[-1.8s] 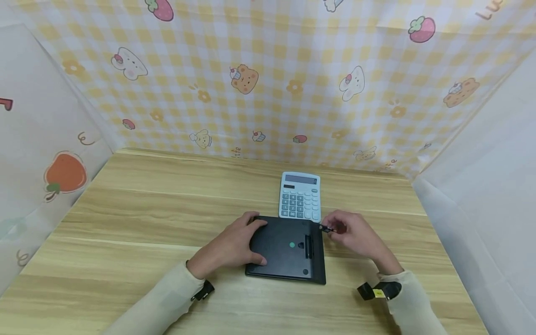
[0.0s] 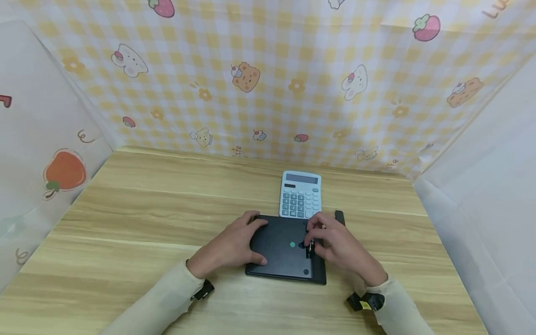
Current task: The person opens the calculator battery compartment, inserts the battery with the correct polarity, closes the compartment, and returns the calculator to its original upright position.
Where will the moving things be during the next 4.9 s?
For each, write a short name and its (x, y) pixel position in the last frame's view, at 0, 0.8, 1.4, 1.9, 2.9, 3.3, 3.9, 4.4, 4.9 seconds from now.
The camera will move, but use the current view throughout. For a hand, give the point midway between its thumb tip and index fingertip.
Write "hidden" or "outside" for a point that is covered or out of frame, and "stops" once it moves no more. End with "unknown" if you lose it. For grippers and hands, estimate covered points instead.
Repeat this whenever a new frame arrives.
left hand: (264, 244) (264, 244) (276, 260) (280, 262) (279, 262) stops
right hand: (309, 247) (311, 242) (309, 235) (309, 233) (307, 237) (308, 239) (309, 240) (308, 246) (341, 216)

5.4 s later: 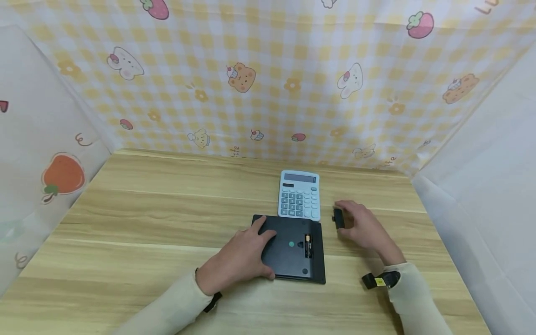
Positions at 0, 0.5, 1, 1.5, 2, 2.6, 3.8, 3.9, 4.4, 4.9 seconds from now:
black battery cover: (339, 218) (338, 218) (332, 219) (322, 234) (318, 244) (317, 246) (309, 247) stops
right hand: (335, 217) (334, 218) (329, 221) (320, 235) (315, 246) (312, 248) (304, 250) (304, 250) (305, 254) (306, 255)

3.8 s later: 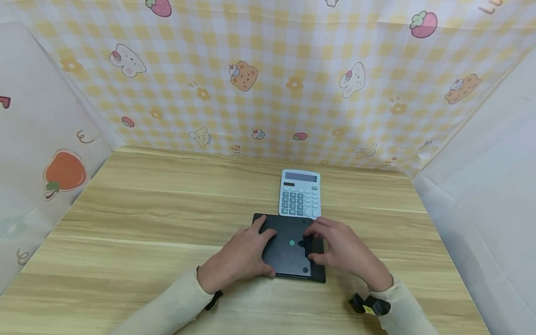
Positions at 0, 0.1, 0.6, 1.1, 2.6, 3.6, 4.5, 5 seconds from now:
right hand: (304, 248) (304, 248) (306, 252) (306, 253) (308, 248) (317, 231) (320, 223) (324, 221)

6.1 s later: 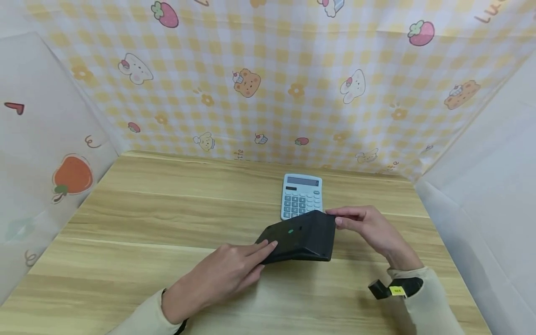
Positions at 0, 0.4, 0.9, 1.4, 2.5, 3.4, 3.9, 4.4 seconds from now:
large black and gray calculator: (294, 238) (294, 234) (290, 233) (282, 229) (267, 208) (258, 192) (253, 191) (252, 192)
left hand: (266, 256) (264, 252) (262, 249) (259, 241) (235, 213) (228, 192) (224, 190) (223, 191)
right hand: (330, 217) (330, 214) (330, 209) (328, 202) (301, 178) (285, 165) (275, 166) (271, 174)

